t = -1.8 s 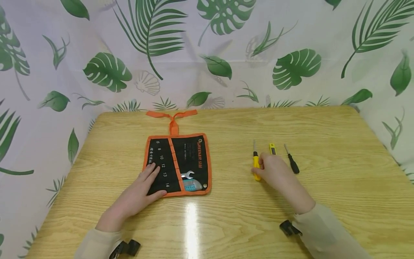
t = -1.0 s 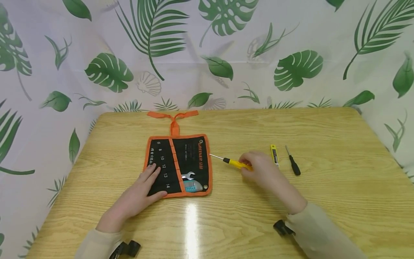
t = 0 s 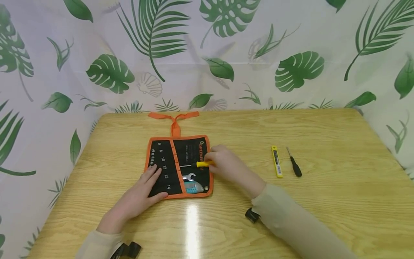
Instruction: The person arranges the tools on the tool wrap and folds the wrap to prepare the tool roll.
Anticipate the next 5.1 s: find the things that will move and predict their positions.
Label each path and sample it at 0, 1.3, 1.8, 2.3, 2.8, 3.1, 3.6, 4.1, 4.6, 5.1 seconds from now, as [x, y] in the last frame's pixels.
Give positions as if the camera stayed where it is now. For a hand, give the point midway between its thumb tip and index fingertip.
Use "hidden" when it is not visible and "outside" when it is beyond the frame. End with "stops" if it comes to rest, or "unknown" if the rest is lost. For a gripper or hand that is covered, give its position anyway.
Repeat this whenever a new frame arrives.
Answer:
yellow-handled screwdriver: [199, 165] [186, 165] [181, 165] stops
right hand: [214, 161] [201, 160] [196, 160] [194, 161] [190, 161] [188, 161] [187, 161] [204, 157] [241, 153] [273, 155]

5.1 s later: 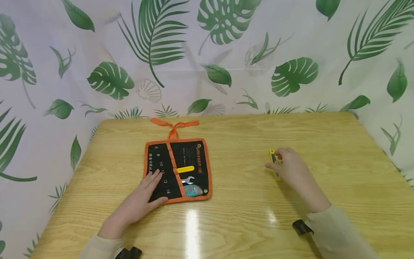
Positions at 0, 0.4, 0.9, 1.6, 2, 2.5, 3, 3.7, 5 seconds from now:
slim yellow blade case: [274, 160] [272, 163] [268, 162] [228, 154] [202, 156] [190, 157] [188, 159] [180, 162] [177, 164]
right hand: [271, 158] [273, 166] [273, 165] [236, 154] [214, 154] [203, 154] [200, 156] [193, 159] [184, 159]

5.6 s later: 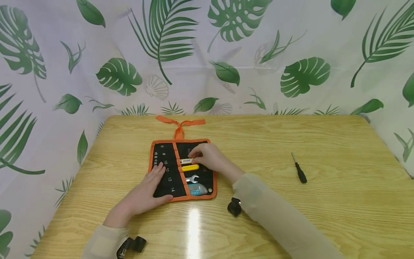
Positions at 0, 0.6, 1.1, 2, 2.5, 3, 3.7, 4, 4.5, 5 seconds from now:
black-handled screwdriver: [299, 169] [299, 169] [299, 169] [299, 169] [299, 169] [299, 169] [300, 167] [300, 168] [298, 169] [285, 161]
right hand: [197, 157] [193, 157] [189, 157] [202, 154] [245, 146] [279, 151] [296, 161] [296, 164] [297, 168] [286, 161]

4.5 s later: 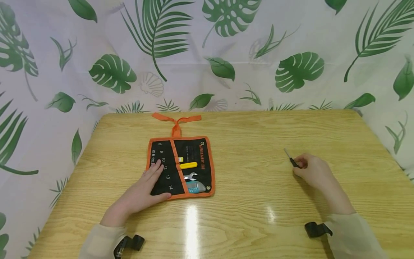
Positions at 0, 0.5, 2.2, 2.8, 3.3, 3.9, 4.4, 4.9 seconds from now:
black-handled screwdriver: [294, 163] [281, 155] [193, 149] [182, 151] stops
right hand: [293, 162] [282, 155] [203, 146] [194, 147] [189, 149] [194, 148] [192, 147] [191, 147]

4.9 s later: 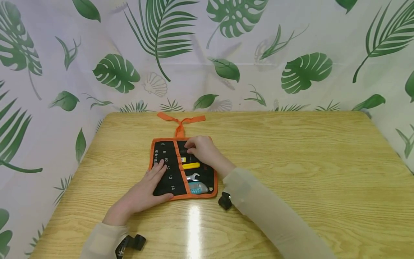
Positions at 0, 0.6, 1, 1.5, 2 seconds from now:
right hand: [194, 147] [190, 148] [190, 149] [207, 148] [243, 151]

